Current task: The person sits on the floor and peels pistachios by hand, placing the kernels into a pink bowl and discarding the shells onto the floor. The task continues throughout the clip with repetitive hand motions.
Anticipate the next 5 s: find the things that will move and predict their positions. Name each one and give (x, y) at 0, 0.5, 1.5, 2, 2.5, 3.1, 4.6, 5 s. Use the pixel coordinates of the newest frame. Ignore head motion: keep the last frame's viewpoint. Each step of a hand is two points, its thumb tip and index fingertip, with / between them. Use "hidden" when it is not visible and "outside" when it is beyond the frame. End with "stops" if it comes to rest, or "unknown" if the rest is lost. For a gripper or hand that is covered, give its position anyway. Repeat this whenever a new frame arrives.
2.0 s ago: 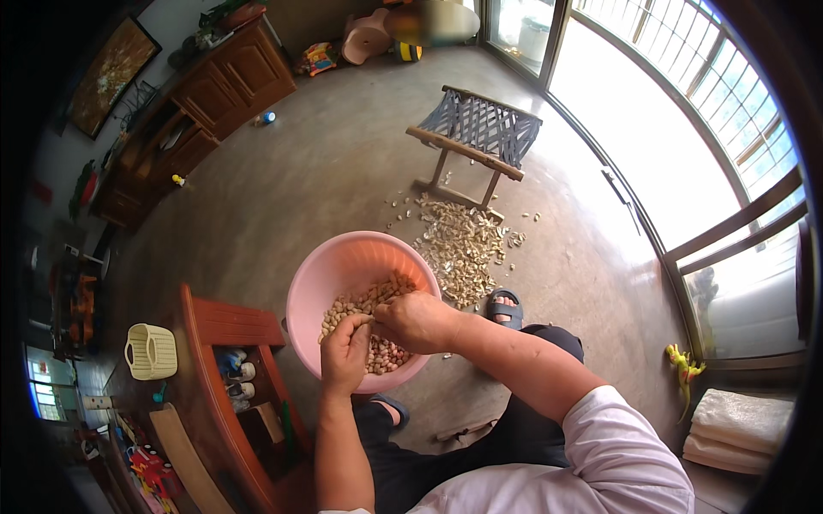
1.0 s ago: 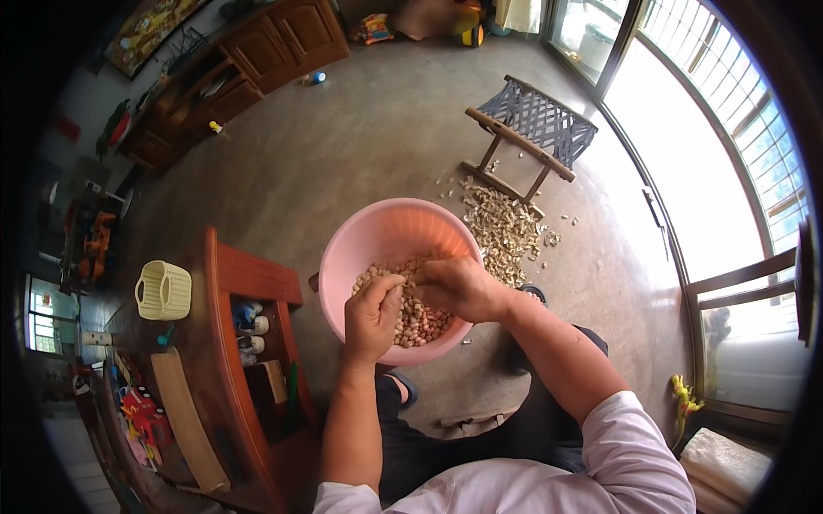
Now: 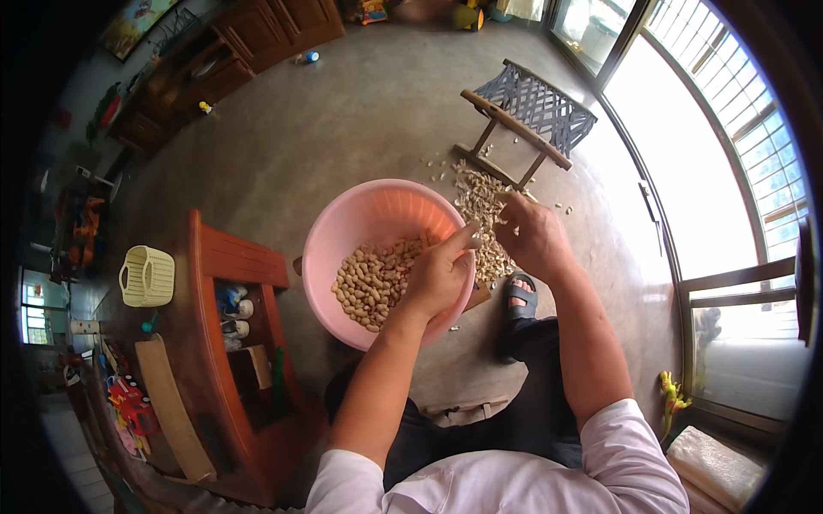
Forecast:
peanut in shell: hidden (408, 224) (409, 256) (408, 259) (402, 263) (401, 266) hidden hidden
left hand: (469, 250)/(473, 226) (379, 232)/(411, 219) (403, 262)/(413, 257) (399, 267)/(404, 264) (397, 269)/(398, 259) (397, 271)/(402, 269) (382, 244)/(399, 235) (372, 242)/(393, 224)
right hand: (499, 225)/(500, 210) (410, 291)/(400, 273) (419, 258)/(416, 248) (416, 263)/(415, 260) (411, 269)/(413, 269) (408, 281)/(420, 280) (459, 222)/(462, 203) (400, 297)/(388, 271)

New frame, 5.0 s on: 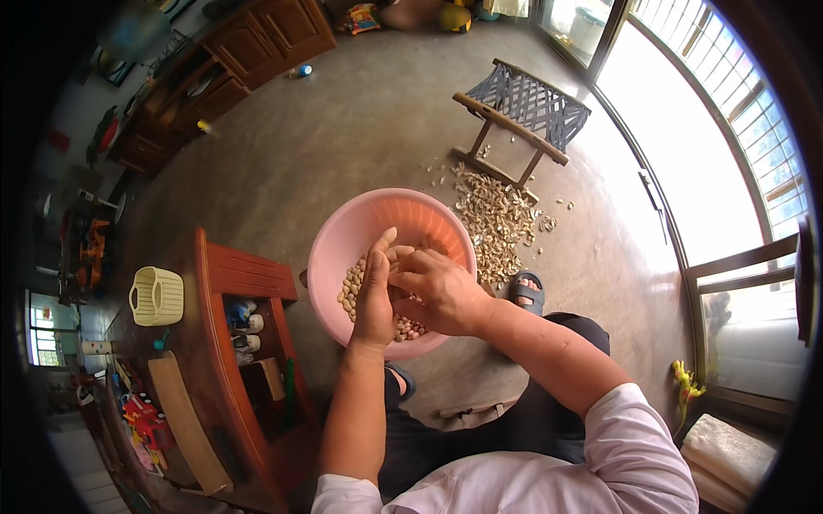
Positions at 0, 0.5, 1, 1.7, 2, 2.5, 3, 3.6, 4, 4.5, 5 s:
peanut in shell: (388, 236) (396, 242) (404, 257) (406, 283) (413, 291) (401, 275) (407, 282) (400, 282) (406, 282) hidden hidden
left hand: (374, 251)/(394, 232) (372, 255)/(400, 237) (398, 270)/(411, 262) (403, 290)/(404, 294) (411, 301)/(409, 305) (397, 278)/(400, 271) (403, 286)/(405, 283) (395, 285)/(399, 287) (399, 289)/(403, 286) (415, 299)/(415, 297) (407, 292)/(410, 291)
right hand: (404, 303)/(391, 279) (407, 299)/(410, 289) (415, 256)/(412, 263) (419, 292)/(423, 279) (432, 301)/(432, 294) (409, 285)/(417, 284) (415, 297)/(427, 291) (405, 296)/(419, 295) (415, 301)/(424, 293) (428, 306)/(436, 299) (424, 299)/(422, 299)

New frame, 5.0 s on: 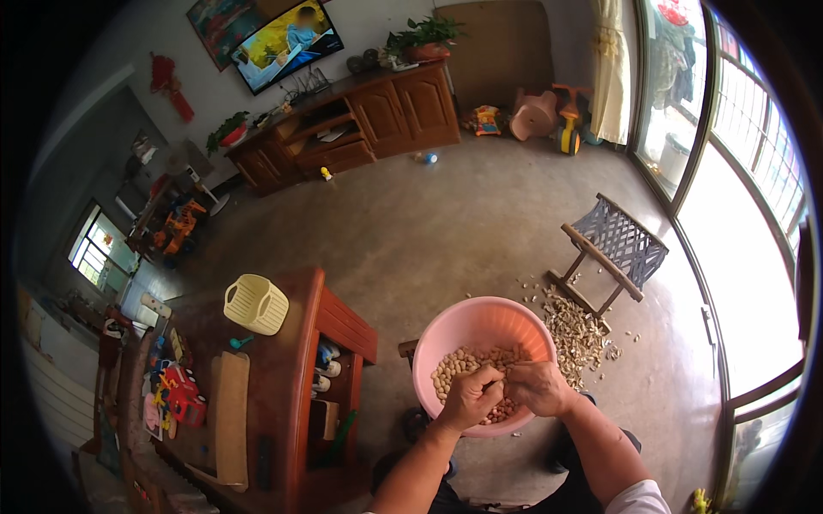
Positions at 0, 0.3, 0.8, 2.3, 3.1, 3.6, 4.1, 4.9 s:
left hand: (500, 382)/(502, 382) (498, 378)/(501, 378) (493, 375)/(499, 375) (492, 371)/(495, 363) (492, 365)/(494, 358) (464, 398)/(467, 390) (464, 397)/(466, 394) (464, 363)/(469, 360)
right hand: (511, 391)/(510, 391) (509, 385)/(512, 386) (508, 377)/(506, 386) (499, 363)/(499, 364) (502, 359)/(497, 366) (569, 333)/(570, 317) (530, 369)/(527, 356) (493, 372)/(492, 372)

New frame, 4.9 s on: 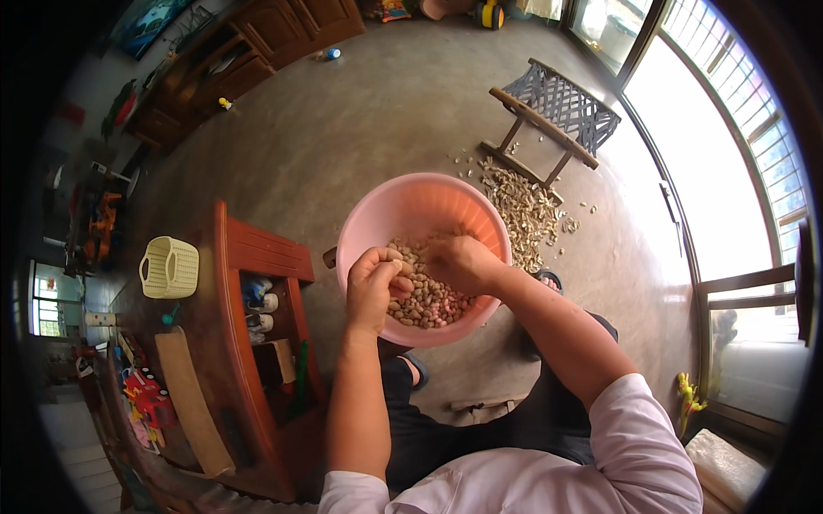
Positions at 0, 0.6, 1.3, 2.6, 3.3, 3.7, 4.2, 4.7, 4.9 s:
peanut in shell: (403, 266) (425, 260) (431, 264) hidden hidden (412, 258) (427, 262) hidden hidden
left hand: (395, 262)/(399, 258) (414, 258)/(426, 263) (418, 260)/(429, 267) (411, 278)/(430, 288) (420, 279)/(430, 271) (424, 264)/(431, 264) (430, 269)/(434, 269) stops
right hand: (433, 266)/(433, 265) (435, 270)/(439, 259) (441, 274)/(445, 275) (432, 302)/(434, 291) (446, 283)/(433, 267) (437, 269)/(424, 255) (437, 263)/(442, 260) (436, 275)/(438, 273) (442, 272)/(448, 271)

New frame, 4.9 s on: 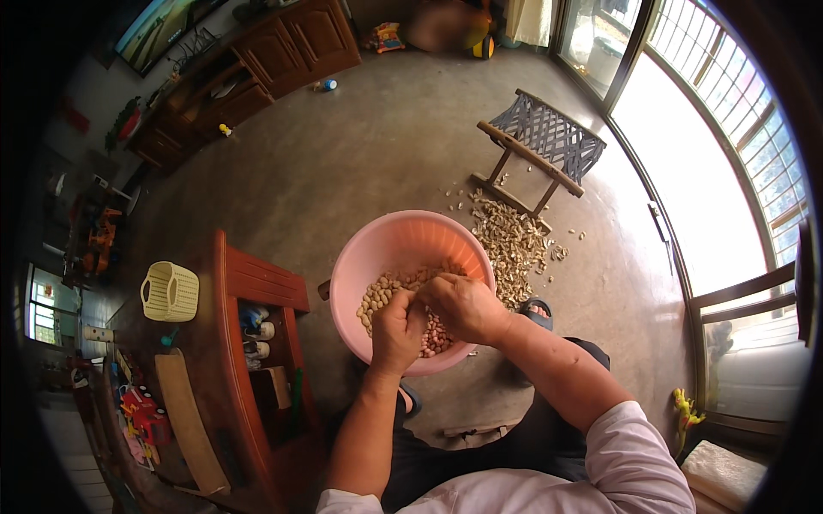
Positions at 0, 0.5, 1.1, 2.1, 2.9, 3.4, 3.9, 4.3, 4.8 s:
left hand: (421, 299)/(425, 301) (422, 298)/(425, 298) (423, 311)/(421, 310) (413, 310)/(411, 310) (486, 273)/(484, 279) (414, 320)/(413, 310) (420, 319)/(419, 312) (435, 325)/(436, 317) (423, 308)/(426, 309)
right hand: (430, 304)/(435, 303) (425, 302)/(433, 301) (432, 312)/(434, 311) (438, 312)/(422, 298) (500, 271)/(495, 256) (502, 270)/(492, 245) (471, 306)/(468, 294) (441, 326)/(450, 318) (436, 320)/(436, 313)

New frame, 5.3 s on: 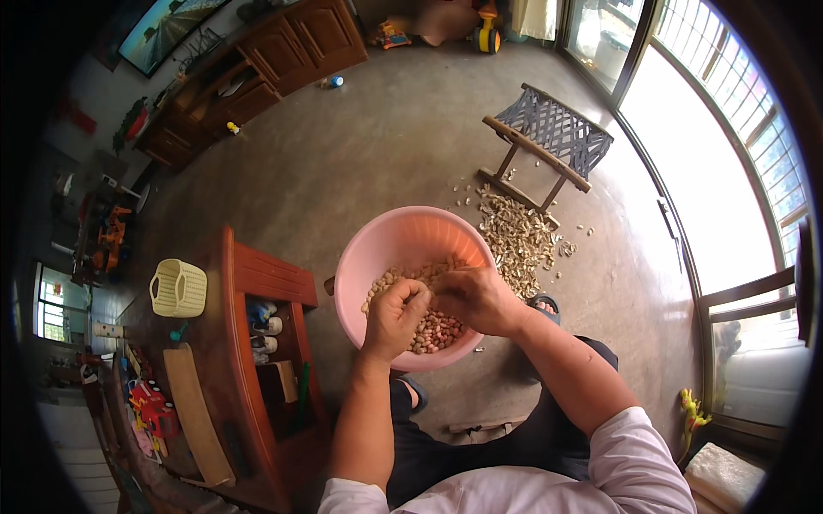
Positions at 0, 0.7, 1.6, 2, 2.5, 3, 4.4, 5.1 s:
peanut in shell: (431, 289) (432, 292) (424, 281) (418, 279) (429, 286) (440, 286) hidden hidden
left hand: (427, 293)/(428, 297) (427, 296)/(430, 293) (409, 292)/(418, 280) (408, 292)/(412, 281) (422, 293)/(424, 289) (436, 285)/(439, 291) (510, 303)/(517, 292) (502, 444)/(491, 439)
right hand: (440, 303)/(444, 297) (439, 305)/(447, 302) (434, 292)/(430, 282) (432, 295)/(426, 277) (436, 295)/(431, 285) (448, 305)/(447, 286) (498, 244)/(488, 233) (490, 248)/(481, 243)

